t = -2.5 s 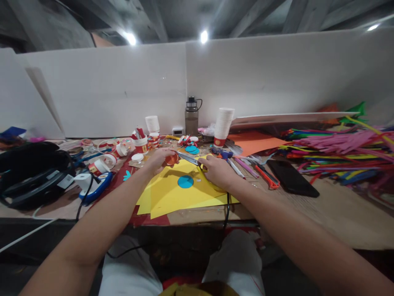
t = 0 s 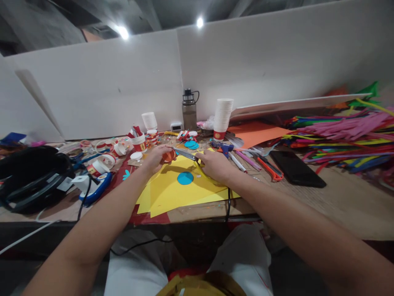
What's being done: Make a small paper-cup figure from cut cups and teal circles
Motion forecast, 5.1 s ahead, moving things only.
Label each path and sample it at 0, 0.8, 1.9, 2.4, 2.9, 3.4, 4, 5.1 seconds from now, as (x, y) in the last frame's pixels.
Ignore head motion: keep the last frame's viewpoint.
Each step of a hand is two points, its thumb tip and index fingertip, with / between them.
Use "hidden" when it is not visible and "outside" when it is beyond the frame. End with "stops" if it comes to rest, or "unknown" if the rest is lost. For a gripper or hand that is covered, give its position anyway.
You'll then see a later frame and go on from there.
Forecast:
left hand: (173, 150)/(172, 150) (171, 148)/(169, 148) (172, 147)/(171, 148) (173, 146)/(172, 146) (173, 146)/(174, 147) (174, 147)/(172, 146) (171, 145)/(169, 143) (173, 145)/(172, 145)

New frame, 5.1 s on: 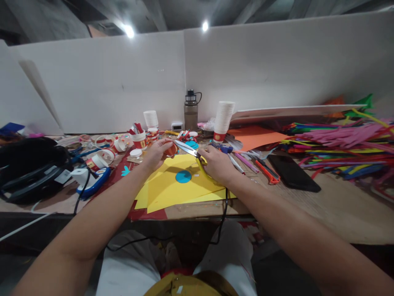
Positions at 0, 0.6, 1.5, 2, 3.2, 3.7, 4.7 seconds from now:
scissors with yellow and red handles: (196, 153) (196, 154) (196, 155) (202, 147) (203, 145) (203, 145) (190, 163)
orange-lined cut paper cup: (171, 150) (170, 150) (170, 151) (177, 157) (177, 154) (176, 153) (171, 151)
left hand: (174, 143)/(173, 143) (174, 144)/(174, 143) (174, 144)/(172, 143) (183, 152)/(183, 152) (182, 151)/(182, 151) (182, 152)/(181, 151) (173, 147)/(175, 143)
right hand: (203, 162)/(197, 153) (203, 161)/(196, 153) (205, 163)/(197, 156) (198, 156)/(198, 148) (195, 159)/(194, 148) (198, 157)/(197, 141) (182, 182)/(182, 173)

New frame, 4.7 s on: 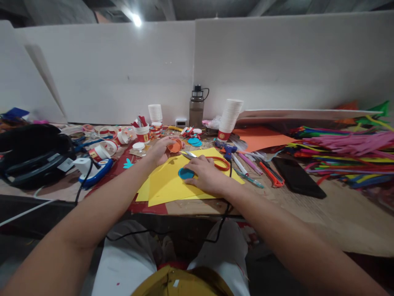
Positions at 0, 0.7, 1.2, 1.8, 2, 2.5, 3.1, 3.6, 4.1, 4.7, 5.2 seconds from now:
orange-lined cut paper cup: (175, 146) (180, 148) (183, 150) (181, 148) (182, 153) (177, 160) stops
teal paper circle: (186, 173) (191, 150) (186, 146) (195, 140) (194, 143) (185, 161) (189, 154) (187, 150) (188, 151) (188, 148) (189, 146)
left hand: (177, 142)/(179, 138) (183, 145)/(186, 140) (183, 137)/(191, 139) (182, 138)/(188, 141) (187, 147)/(188, 151) (184, 150)/(185, 151) (194, 153)/(193, 155) (192, 145)/(189, 155) (195, 151)/(190, 157) (194, 148)/(188, 158) (193, 147)/(190, 154)
right hand: (184, 179)/(185, 169) (195, 151)/(196, 150) (191, 149)/(195, 151) (199, 142)/(204, 146) (198, 144)/(204, 146) (192, 159)/(190, 156) (194, 153)/(194, 148) (194, 152)/(197, 152) (194, 147)/(198, 150) (195, 147)/(199, 152) (196, 146)/(200, 156)

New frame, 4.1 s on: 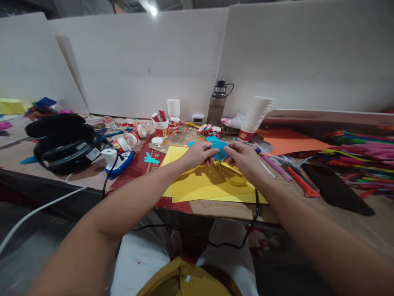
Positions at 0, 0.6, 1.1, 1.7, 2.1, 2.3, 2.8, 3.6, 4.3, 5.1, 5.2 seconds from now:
scissors with yellow and red handles: (220, 165) (220, 165) (220, 165) (220, 165) (220, 165) (220, 159) (221, 155) (226, 152) stops
orange-lined cut paper cup: (204, 158) (204, 158) (204, 158) (204, 158) (204, 158) (204, 158) (204, 158) (204, 158) (204, 158) (209, 165) (207, 170)
teal paper circle: (220, 150) (222, 150) (221, 150) (223, 157) (199, 137) (196, 136) (194, 140) (190, 158) (189, 157) (193, 154) (192, 154)
left hand: (221, 151)/(214, 157) (221, 148)/(213, 157) (221, 147)/(215, 153) (223, 154)/(218, 163) (201, 134)/(197, 137) (199, 134)/(195, 134) (196, 142)/(196, 133) (197, 156)/(192, 156) (197, 152)/(192, 154) (199, 151)/(200, 149) (198, 154)/(198, 149)
right hand: (221, 147)/(223, 150) (222, 147)/(225, 152) (224, 145)/(225, 156) (228, 147)/(232, 162) (238, 139)/(236, 148) (227, 159)/(227, 159) (229, 165)/(224, 154) (211, 172)/(213, 166) (210, 176)/(205, 171) (208, 175)/(209, 163) (206, 180)/(208, 165)

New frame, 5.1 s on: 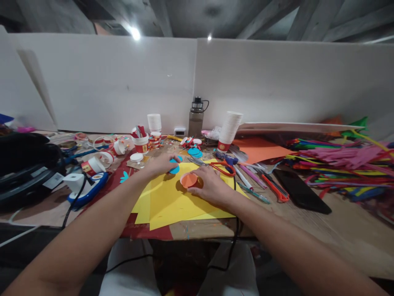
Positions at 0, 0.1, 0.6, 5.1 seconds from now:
teal paper circle: (174, 169) (173, 169) (181, 165) hidden
right hand: (189, 190)/(190, 177) (187, 196)/(189, 179) (192, 181)/(193, 167) (132, 174)/(129, 173)

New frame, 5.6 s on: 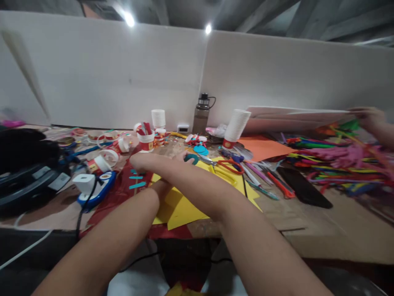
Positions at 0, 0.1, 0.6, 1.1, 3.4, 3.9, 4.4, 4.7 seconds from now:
teal paper circle: (191, 159) (191, 159) (190, 158) (188, 160) (198, 153) (188, 145) (184, 152) (186, 153)
small teal paper strips: (134, 171) (135, 172) (184, 146) (208, 188) (202, 183) stops
blue hot glue gun: (236, 158) (236, 158) (236, 158) (236, 158) (234, 155) (235, 154) (235, 155) (242, 144)
left hand: (193, 159)/(192, 158) (192, 160)/(192, 158) (194, 159)/(190, 158) (192, 159)/(188, 157) (193, 156)/(198, 154) (188, 147)/(187, 144) (187, 149)/(183, 148) (190, 151)/(186, 149)
right hand: (133, 178)/(136, 171) (135, 179)/(137, 172) (187, 153)/(187, 153) (213, 189)/(210, 188) (230, 160)/(238, 158) (230, 160)/(238, 157) (234, 157)/(239, 159) (243, 151)/(242, 155)

